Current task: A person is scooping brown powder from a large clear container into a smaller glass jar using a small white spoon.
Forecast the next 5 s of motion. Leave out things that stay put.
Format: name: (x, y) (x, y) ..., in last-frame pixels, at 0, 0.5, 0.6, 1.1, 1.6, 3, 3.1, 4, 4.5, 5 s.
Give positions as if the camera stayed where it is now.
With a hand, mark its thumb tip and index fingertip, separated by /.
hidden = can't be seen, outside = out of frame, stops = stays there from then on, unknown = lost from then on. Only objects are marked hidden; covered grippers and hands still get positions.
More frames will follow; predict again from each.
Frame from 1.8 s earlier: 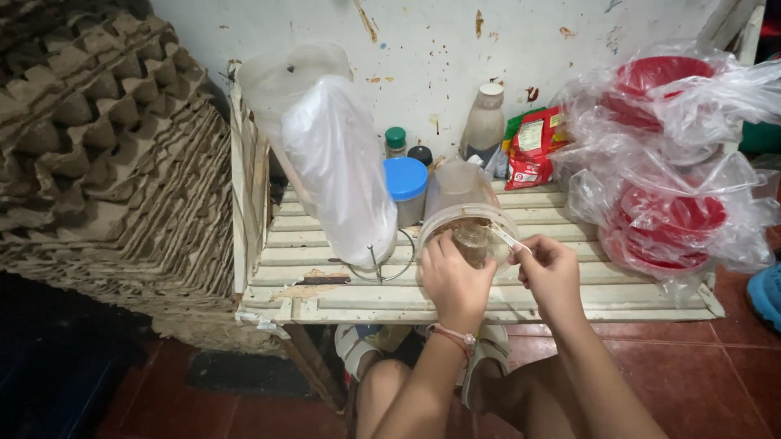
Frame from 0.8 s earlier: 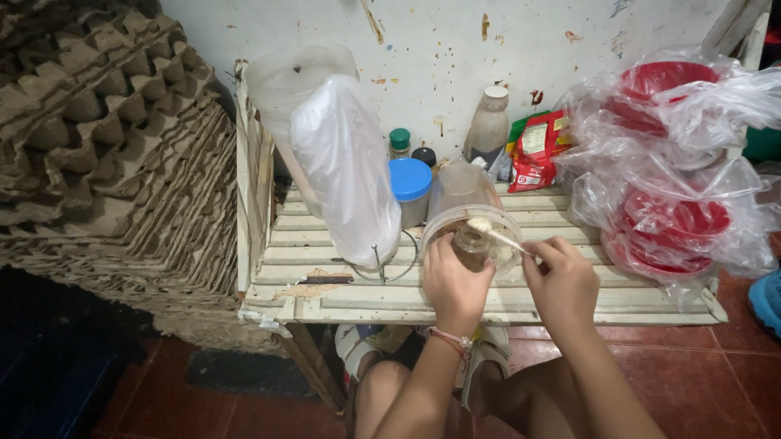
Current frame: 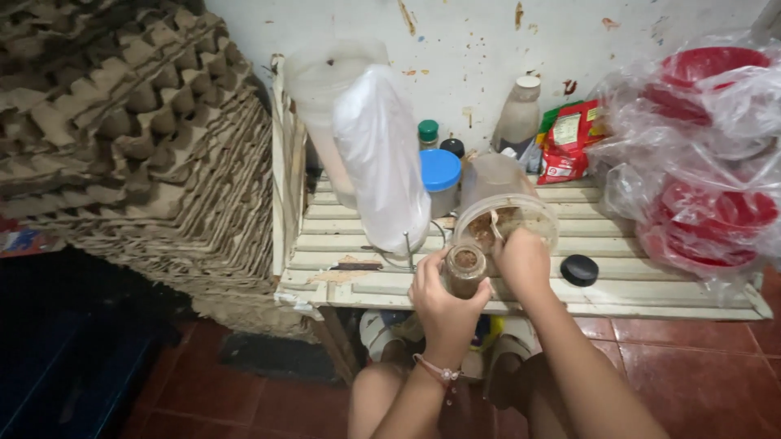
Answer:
small glass jar: (464, 270) (442, 270) (446, 270) (455, 275) (475, 277) (509, 230) (509, 230) (447, 274) stops
small white spoon: (497, 228) (477, 227) (474, 224) (494, 225) (510, 231) (536, 227) (536, 227) (528, 240) (500, 227) (502, 221)
left hand: (484, 285)/(448, 253) (462, 286)/(426, 254) (464, 286)/(430, 255) (476, 294)/(437, 260) (491, 298)/(455, 267) (525, 254)/(488, 222) (526, 255)/(488, 223) (463, 294)/(428, 264) stops
right hand: (501, 241)/(511, 252) (474, 222)/(474, 224) (474, 217)/(466, 223) (498, 233)/(490, 240) (515, 240)/(507, 250) (555, 250)/(556, 247) (555, 250)/(556, 247) (539, 266)/(542, 276) (505, 238)/(510, 249) (511, 228)/(512, 232)

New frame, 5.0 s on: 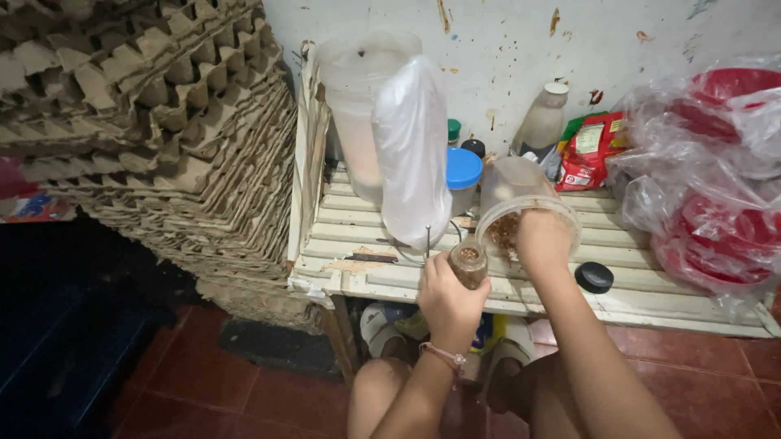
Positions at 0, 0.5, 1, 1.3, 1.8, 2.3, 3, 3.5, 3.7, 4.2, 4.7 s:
small glass jar: (469, 263) (468, 262) (469, 263) (488, 269) (541, 253) (543, 231) (540, 229) (533, 245) (507, 256) (468, 268) (464, 266)
small white spoon: (523, 222) (527, 216) (506, 223) (517, 223) (569, 232) (580, 231) (571, 225) (571, 238) (552, 241) (519, 219) (527, 221)
left hand: (483, 284)/(450, 256) (483, 283)/(449, 256) (486, 285)/(451, 255) (503, 291)/(469, 256) (556, 275)/(520, 239) (555, 255)/(522, 223) (556, 246)/(518, 216) (550, 266)/(515, 233) (523, 276)/(489, 241) (483, 288)/(451, 259) (480, 285)/(445, 257)
right hand: (532, 229)/(533, 232) (528, 232)/(531, 237) (505, 220)/(497, 225) (519, 228)/(509, 233) (570, 240)/(564, 246) (588, 242)/(577, 246) (597, 248)/(587, 238) (583, 256)/(581, 268) (568, 260)/(565, 267) (519, 226)/(518, 219) (528, 237)/(528, 241)

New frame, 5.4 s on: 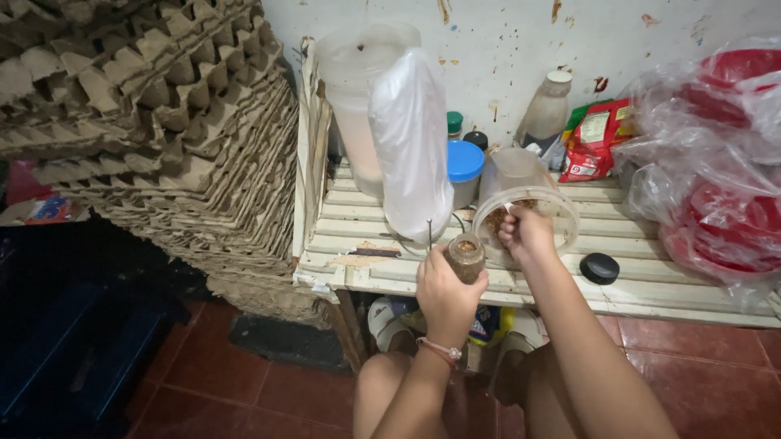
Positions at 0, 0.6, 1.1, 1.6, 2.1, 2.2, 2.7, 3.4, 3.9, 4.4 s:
small glass jar: (465, 257) (521, 255) (542, 231) (540, 224) (502, 243) (480, 248) (464, 259) (476, 258) (492, 260) (530, 239)
small white spoon: (509, 210) (552, 222) (584, 227) (575, 217) (554, 230) (542, 228) (528, 224) (505, 216) (529, 219) (565, 225)
left hand: (480, 277)/(446, 249) (539, 276)/(501, 243) (555, 251)/(518, 217) (558, 244)/(522, 211) (521, 257)/(484, 231) (497, 261)/(461, 237) (478, 274)/(447, 247) (491, 273)/(460, 247) (511, 273)/(476, 246) (545, 257)/(509, 222)
right hand: (510, 209)/(506, 211) (563, 235)/(573, 247) (596, 237)/(588, 228) (601, 241)/(588, 226) (563, 248)/(562, 256) (549, 249)/(548, 242) (526, 238)/(533, 252) (505, 221)/(504, 230) (533, 229)/(524, 228) (577, 237)/(565, 233)

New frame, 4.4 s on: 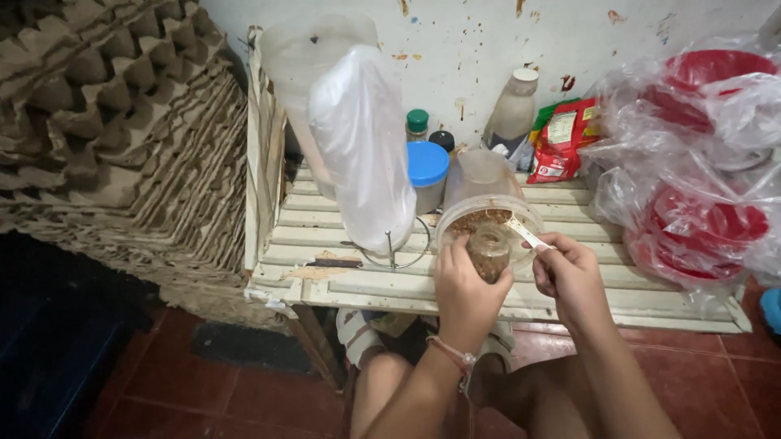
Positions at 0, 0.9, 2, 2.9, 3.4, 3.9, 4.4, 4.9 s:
small glass jar: (489, 252) (485, 246) (436, 273) (443, 272) (473, 273) (488, 254) stops
left hand: (505, 271)/(468, 234) (505, 260)/(467, 226) (453, 287)/(421, 256) (460, 287)/(427, 255) (491, 289)/(457, 255) (506, 270)/(468, 237) (505, 264)/(466, 227) (503, 267)/(465, 231)
right hand: (539, 248)/(527, 244) (558, 243)/(543, 233) (490, 238)/(489, 241) (485, 225)/(490, 229) (529, 239)/(513, 239) (543, 246)/(526, 244) (545, 250)/(533, 242) (551, 245)/(537, 235)

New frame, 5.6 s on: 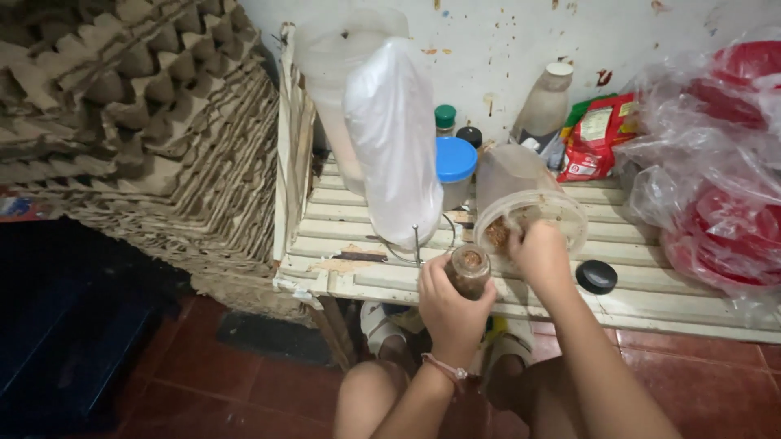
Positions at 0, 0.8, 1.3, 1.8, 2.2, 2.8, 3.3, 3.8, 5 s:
small glass jar: (469, 270) (478, 276) (498, 276) (484, 273) (483, 275) (531, 266) (540, 236) (529, 230) (526, 240)
small white spoon: (510, 224) (528, 223) (540, 222) (502, 221) (498, 217) (561, 232) (579, 235) (562, 223) (573, 231)
left hand: (486, 286)/(450, 258) (495, 289)/(461, 260) (516, 286)/(481, 264) (503, 287)/(466, 257) (504, 288)/(465, 257) (552, 284)/(508, 248) (556, 258)/(512, 222) (546, 252)/(505, 217) (550, 253)/(505, 227)
right hand: (519, 230)/(520, 237) (527, 229)/(530, 234) (552, 236)/(554, 246) (500, 232)/(511, 238) (505, 210)/(497, 216) (568, 245)/(560, 259) (584, 243)/(575, 256) (583, 244)/(577, 241) (598, 254)/(600, 267)

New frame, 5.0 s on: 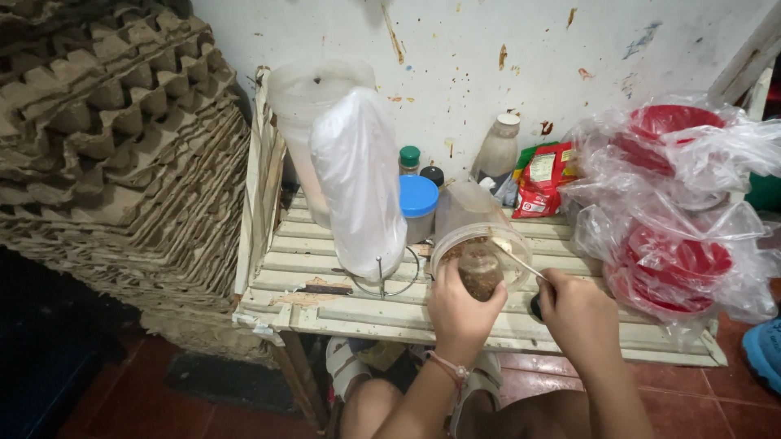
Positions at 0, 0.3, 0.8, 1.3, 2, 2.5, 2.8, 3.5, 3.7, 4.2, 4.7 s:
small glass jar: (480, 271) (482, 284) (426, 297) (415, 288) (419, 286) (424, 288) (424, 289) (488, 300) (499, 281) (502, 261) (501, 265)
small white spoon: (521, 262) (515, 268) (480, 253) (467, 259) (464, 254) (481, 256) (491, 257) (515, 260) (526, 259) (539, 263) (531, 266)
left hand: (502, 283)/(461, 259) (501, 296)/(461, 263) (446, 309)/(407, 284) (435, 301)/(396, 277) (439, 300)/(399, 274) (442, 300)/(404, 274) (443, 299)/(407, 275) (505, 314)/(468, 282) (515, 301)/(477, 266) (515, 287)/(478, 250) (517, 284)/(480, 251)
right hand: (543, 284)/(546, 296) (538, 288)/(543, 299) (495, 283)/(490, 286) (464, 256)/(479, 276) (475, 267)/(487, 283) (489, 258)/(492, 266) (463, 252)/(466, 269) (525, 273)/(509, 267) (536, 271)/(520, 268) (549, 274)/(542, 268) (549, 282)/(539, 271)

